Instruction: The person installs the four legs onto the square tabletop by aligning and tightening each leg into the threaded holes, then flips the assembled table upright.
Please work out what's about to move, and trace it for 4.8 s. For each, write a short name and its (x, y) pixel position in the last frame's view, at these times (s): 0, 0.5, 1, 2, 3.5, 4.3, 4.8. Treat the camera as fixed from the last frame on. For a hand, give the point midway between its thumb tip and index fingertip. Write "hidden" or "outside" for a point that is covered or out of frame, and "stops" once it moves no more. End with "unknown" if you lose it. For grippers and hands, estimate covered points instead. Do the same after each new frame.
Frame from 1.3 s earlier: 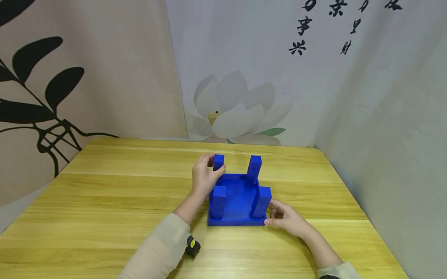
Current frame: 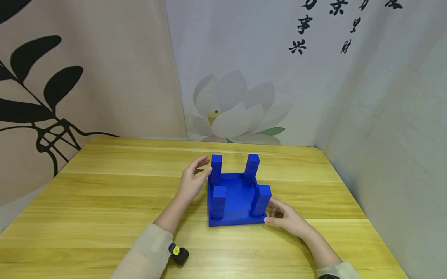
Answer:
blue square toy table with four legs: (235, 198) (235, 198) (235, 199) (235, 199) (238, 195) (239, 193) (238, 189)
left hand: (206, 162) (200, 172) (203, 189) (208, 208) (208, 203) (208, 199) (206, 193)
right hand: (258, 208) (258, 208) (258, 209) (258, 211) (261, 207) (264, 201) (261, 197)

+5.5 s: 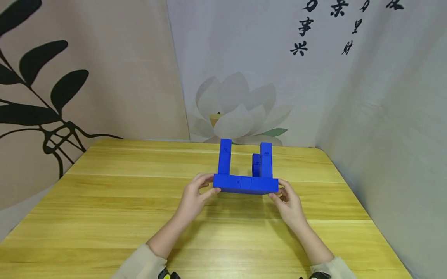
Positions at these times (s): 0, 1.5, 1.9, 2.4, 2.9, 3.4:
blue square toy table with four legs: (245, 184) (243, 181) (243, 181) (245, 180) (242, 176) (239, 173)
left hand: (214, 182) (215, 172) (214, 171) (215, 166) (211, 156) (210, 152)
right hand: (266, 187) (265, 178) (267, 178) (270, 174) (267, 162) (260, 156)

